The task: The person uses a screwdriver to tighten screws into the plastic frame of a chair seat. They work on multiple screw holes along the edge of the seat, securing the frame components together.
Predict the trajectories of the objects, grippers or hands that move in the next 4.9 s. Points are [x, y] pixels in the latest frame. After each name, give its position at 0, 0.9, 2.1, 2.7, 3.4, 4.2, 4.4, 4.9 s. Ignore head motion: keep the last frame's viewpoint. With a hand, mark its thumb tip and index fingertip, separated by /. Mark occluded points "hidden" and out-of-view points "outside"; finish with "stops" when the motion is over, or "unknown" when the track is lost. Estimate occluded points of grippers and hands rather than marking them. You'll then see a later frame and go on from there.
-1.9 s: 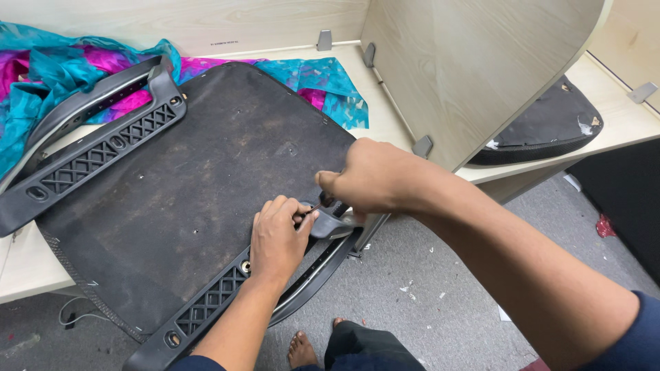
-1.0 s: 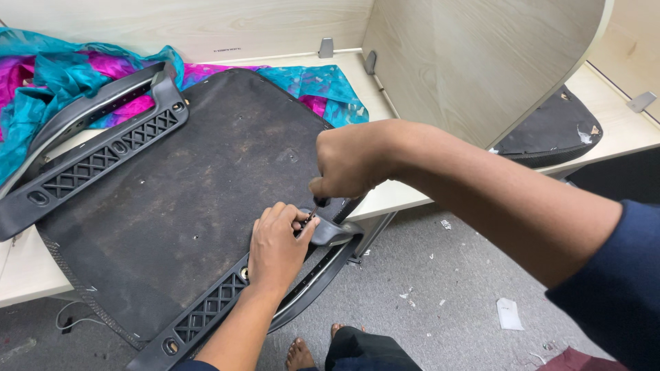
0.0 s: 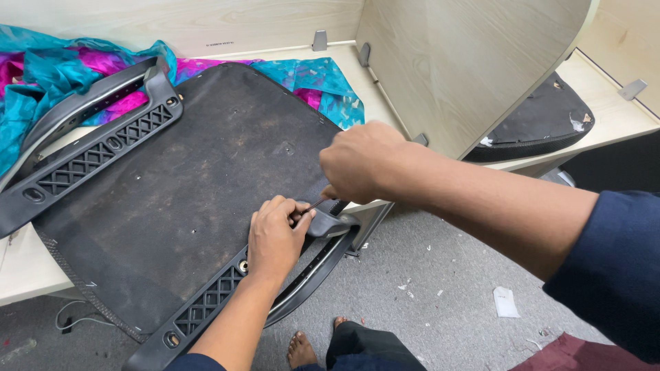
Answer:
black-handled screwdriver: [327, 196] hidden [317, 192] [319, 187] [311, 186] stops
right hand: [330, 199]/[353, 182] [306, 185]/[346, 186] [310, 181]/[316, 156] [312, 170]/[319, 132] [294, 172]/[304, 138] [303, 170]/[319, 145] [304, 179]/[317, 151] [301, 171]/[332, 165]

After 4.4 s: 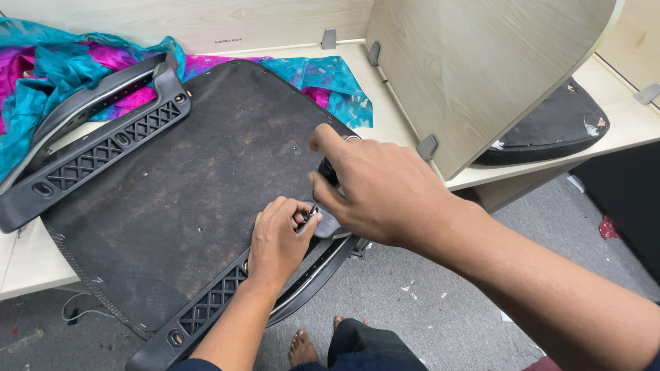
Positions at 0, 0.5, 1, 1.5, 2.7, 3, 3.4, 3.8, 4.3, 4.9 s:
right hand: [313, 180]/[326, 151] [309, 171]/[340, 166] [301, 164]/[327, 154] [301, 156]/[319, 139] [301, 159]/[326, 154] [293, 160]/[322, 158] [295, 155]/[326, 158] [296, 155]/[320, 154] [296, 156]/[320, 153] [296, 151]/[310, 130]

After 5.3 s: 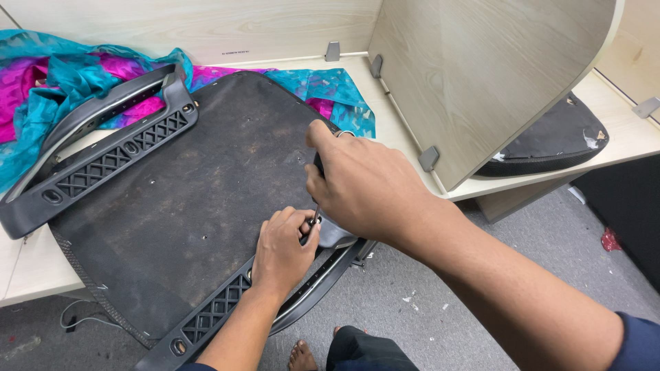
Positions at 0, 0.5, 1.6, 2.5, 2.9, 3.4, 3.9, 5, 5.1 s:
black-handled screwdriver: [318, 194] [317, 196] [317, 198] [320, 197] [319, 197] [321, 194] [325, 192] [342, 186] [342, 184]
black chair seat with armrests: [209, 204] [209, 204] [209, 204] [209, 204] [209, 204] [209, 204] [209, 204] [230, 184] [234, 183]
left hand: [317, 228]/[315, 222] [317, 227]/[314, 221] [316, 227]/[313, 219] [315, 229]/[312, 222] [315, 227]/[313, 224] [314, 229]/[312, 222] [316, 228]/[314, 219] [326, 220]/[313, 223] [327, 219]/[312, 224]
right hand: [303, 164]/[318, 147] [310, 165]/[327, 153] [306, 171]/[325, 161] [306, 167]/[326, 154] [306, 170]/[327, 158] [307, 162]/[325, 142] [326, 170]/[333, 150] [356, 216]/[362, 193] [356, 216]/[360, 193]

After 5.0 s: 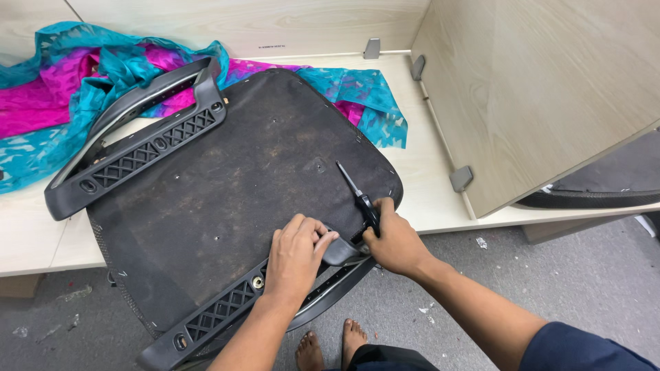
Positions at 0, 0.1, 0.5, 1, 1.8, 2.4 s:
black chair seat with armrests: [235, 199] [239, 198] [243, 193] stops
left hand: [335, 236]/[323, 238] [337, 236]/[322, 239] [337, 242]/[329, 225] [338, 232]/[319, 237] [337, 237]/[320, 233] [335, 240]/[325, 230]

